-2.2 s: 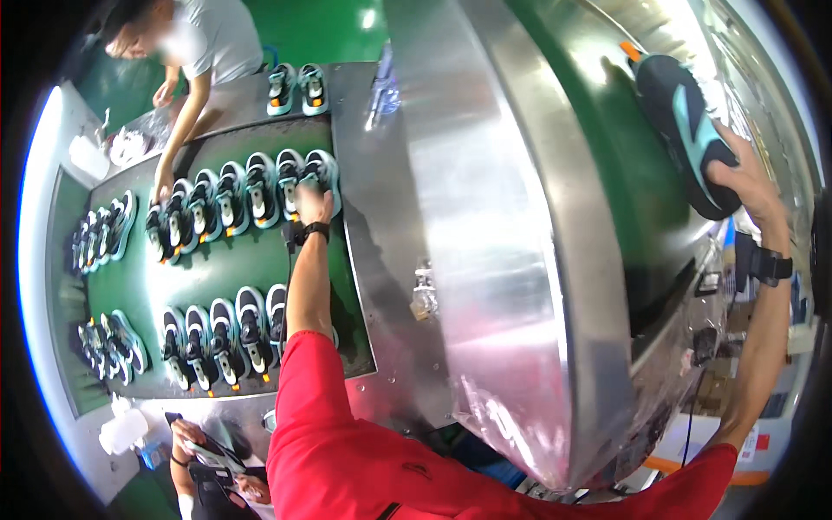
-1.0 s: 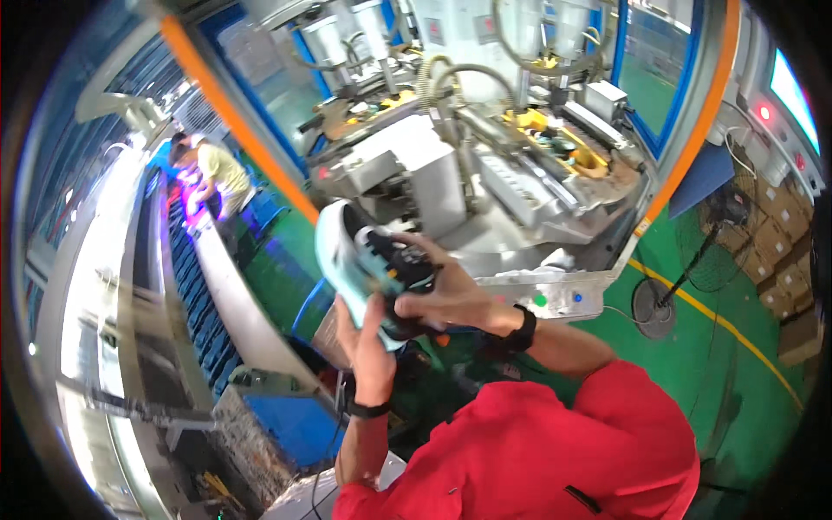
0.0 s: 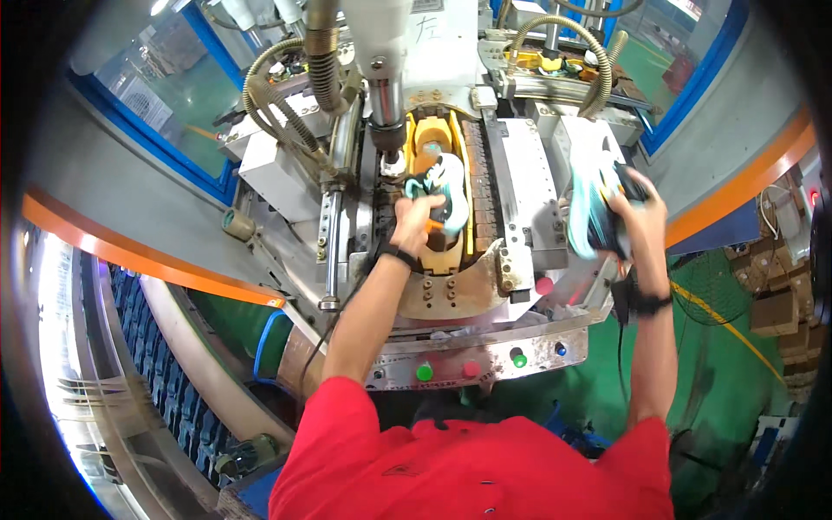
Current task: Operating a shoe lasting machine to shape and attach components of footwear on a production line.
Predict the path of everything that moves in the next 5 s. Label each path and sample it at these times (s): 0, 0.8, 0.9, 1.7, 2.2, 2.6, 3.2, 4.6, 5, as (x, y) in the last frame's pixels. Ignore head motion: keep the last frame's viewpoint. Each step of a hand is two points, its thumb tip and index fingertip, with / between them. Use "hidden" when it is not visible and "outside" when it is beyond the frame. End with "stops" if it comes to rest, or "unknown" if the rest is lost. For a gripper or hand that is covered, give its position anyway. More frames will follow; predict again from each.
black and mint sneaker: (601, 199) (417, 206) (417, 206) (417, 206) hidden hidden hidden hidden hidden
black and mint sneaker: (439, 192) (315, 452) (330, 452) outside outside outside hidden hidden hidden
black and mint sneaker: hidden hidden hidden hidden outside outside hidden (623, 272) (476, 183)
black and mint sneaker: hidden hidden hidden hidden hidden hidden hidden (439, 169) (406, 319)
left hand: (441, 198)/(439, 195) (345, 476)/(339, 465) (359, 468)/(353, 454) outside outside outside outside (445, 189)/(426, 178) (397, 355)/(397, 330)
right hand: (615, 198)/(622, 176) (392, 283)/(390, 277) (389, 334)/(385, 331) (243, 430)/(238, 429) unknown

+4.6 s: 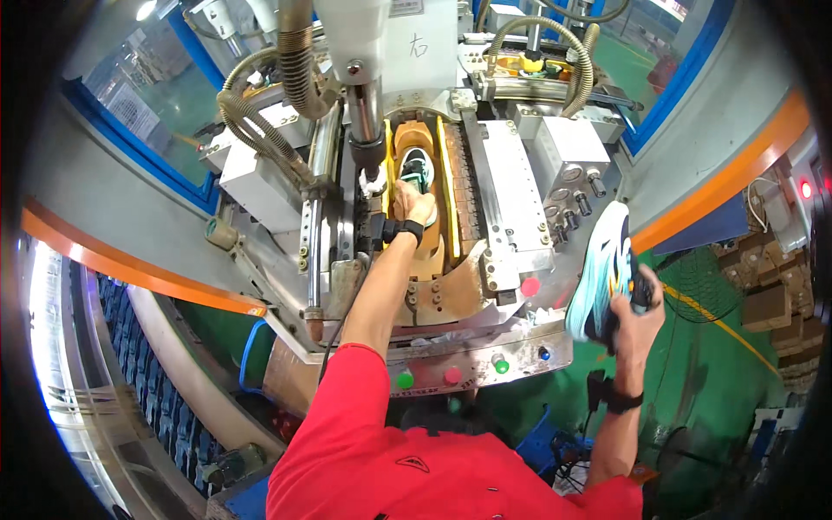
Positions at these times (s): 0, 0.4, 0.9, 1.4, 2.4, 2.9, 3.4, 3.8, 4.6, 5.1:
black and mint sneaker: (605, 276) (451, 191) (398, 195) (407, 199) hidden hidden hidden hidden hidden hidden
black and mint sneaker: (416, 178) (379, 331) (309, 461) (368, 499) outside hidden hidden hidden hidden hidden
black and mint sneaker: hidden hidden hidden hidden hidden hidden hidden (269, 507) (607, 301) (440, 193)
black and mint sneaker: hidden hidden hidden hidden hidden hidden hidden (486, 503) (429, 183) (369, 307)
left hand: (422, 197)/(402, 187) (371, 367)/(372, 341) (316, 487)/(306, 478) (378, 508)/(372, 499) outside outside outside (269, 504)/(258, 471) (444, 198)/(411, 188) (369, 337)/(371, 320)
right hand: (620, 298)/(641, 269) (443, 173)/(462, 160) (382, 229)/(384, 216) (387, 354)/(380, 353) unknown

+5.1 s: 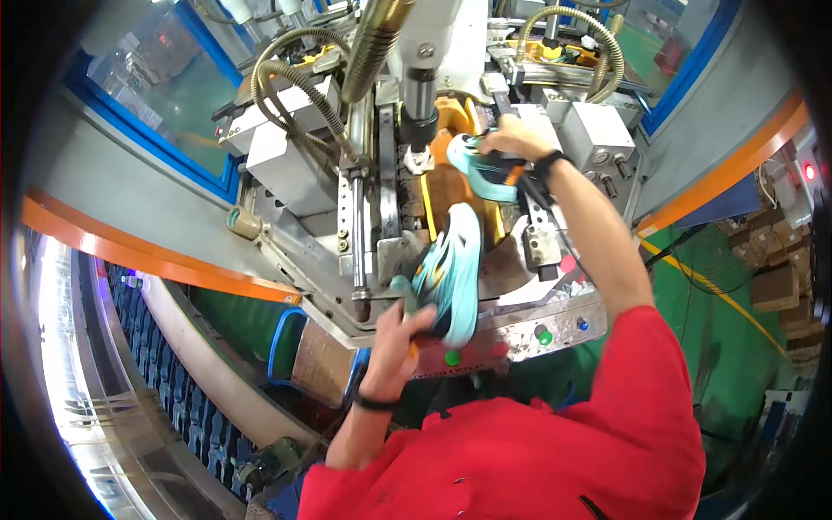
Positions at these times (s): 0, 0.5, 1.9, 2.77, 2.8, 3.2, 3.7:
black and mint sneaker: (485, 166) (447, 167) hidden hidden hidden hidden hidden
black and mint sneaker: (445, 276) (343, 431) outside outside stops
left hand: (429, 310)/(428, 293) (347, 457)/(342, 448) outside outside outside unknown
right hand: (486, 150)/(503, 140) (436, 216)/(432, 199) (269, 478)/(258, 476) (234, 459)/(236, 446) (234, 460)/(237, 447) (241, 480)/(242, 466) (242, 487)/(241, 474)

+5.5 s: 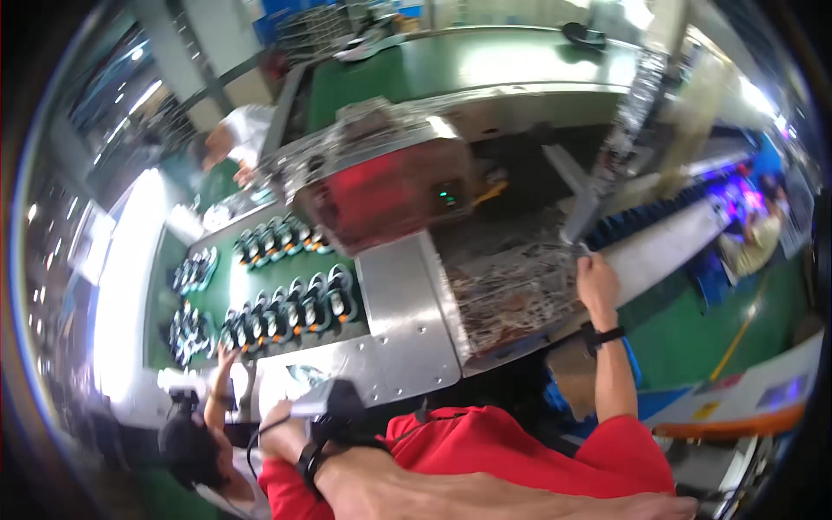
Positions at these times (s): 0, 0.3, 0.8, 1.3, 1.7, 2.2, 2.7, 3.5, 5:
black and mint sneaker: (368, 44) (368, 44) (368, 44) (375, 36) (385, 36) (613, 208) (551, 285) (529, 266) hidden
right hand: (581, 255)/(584, 259) (579, 250)/(583, 252) (585, 262)/(591, 258) (578, 270)/(586, 263) (577, 269)/(586, 264) (577, 284)/(609, 228) (549, 312)/(568, 256) (536, 283)/(561, 251) unknown

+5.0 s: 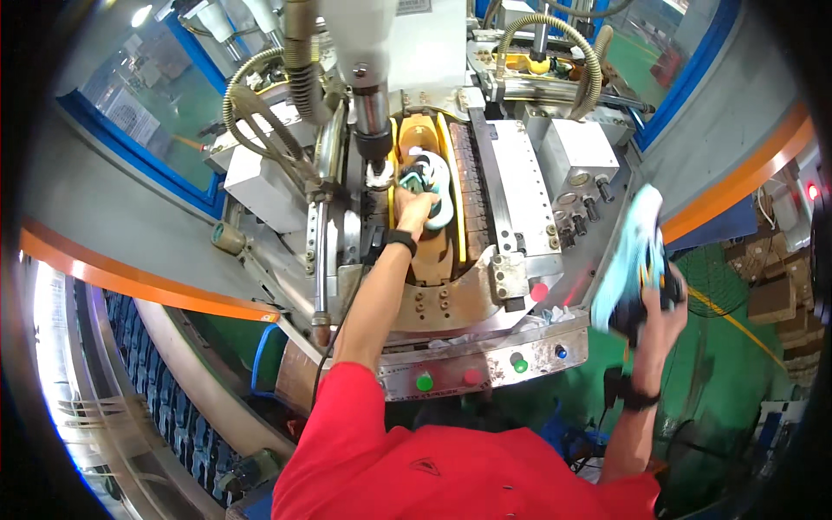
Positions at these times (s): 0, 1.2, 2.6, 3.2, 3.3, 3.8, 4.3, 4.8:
black and mint sneaker: hidden hidden hidden hidden hidden hidden (484, 324) (429, 178)
black and mint sneaker: (634, 266) (429, 191) hidden hidden hidden hidden hidden hidden
black and mint sneaker: (428, 186) (390, 475) outside hidden hidden hidden hidden hidden
black and mint sneaker: hidden hidden hidden hidden hidden hidden (363, 435) (616, 265)
left hand: (435, 199)/(423, 194) (410, 486)/(400, 476) outside outside outside outside (360, 452)/(344, 421) (451, 195)/(414, 181)
right hand: (649, 287)/(666, 266) (404, 358)/(398, 356) unknown

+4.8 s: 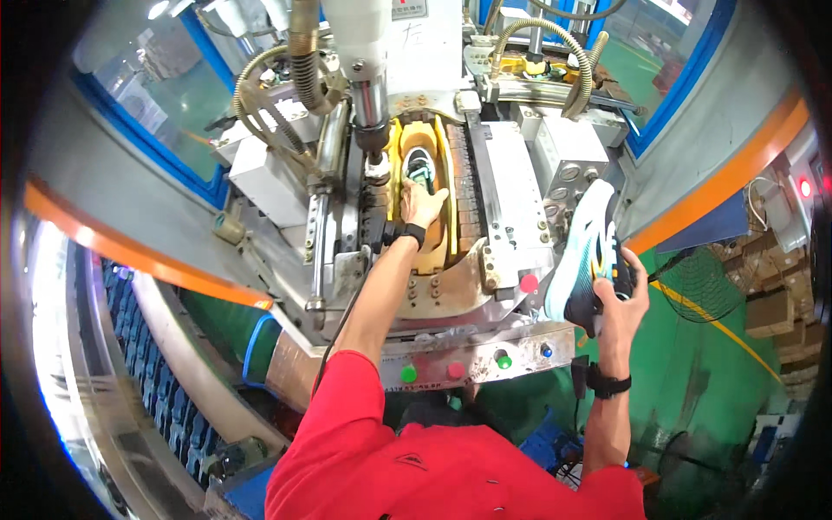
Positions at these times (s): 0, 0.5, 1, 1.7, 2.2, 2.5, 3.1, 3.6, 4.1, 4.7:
black and mint sneaker: (419, 175) (393, 254) (289, 447) outside outside outside outside hidden hidden hidden
black and mint sneaker: hidden hidden hidden hidden hidden hidden hidden hidden (492, 298) (431, 179)
black and mint sneaker: (591, 257) (460, 171) (385, 180) (404, 218) hidden hidden hidden hidden hidden hidden
black and mint sneaker: hidden hidden hidden hidden hidden hidden hidden hidden (319, 400) (585, 268)
left hand: (441, 192)/(406, 178) (392, 278)/(395, 265) (316, 476)/(306, 465) outside outside outside outside outside (315, 434)/(315, 402) (443, 194)/(417, 190)
right hand: (602, 278)/(619, 251) (467, 153)/(490, 142) (395, 219)/(398, 196) (352, 355)/(348, 353) outside unknown

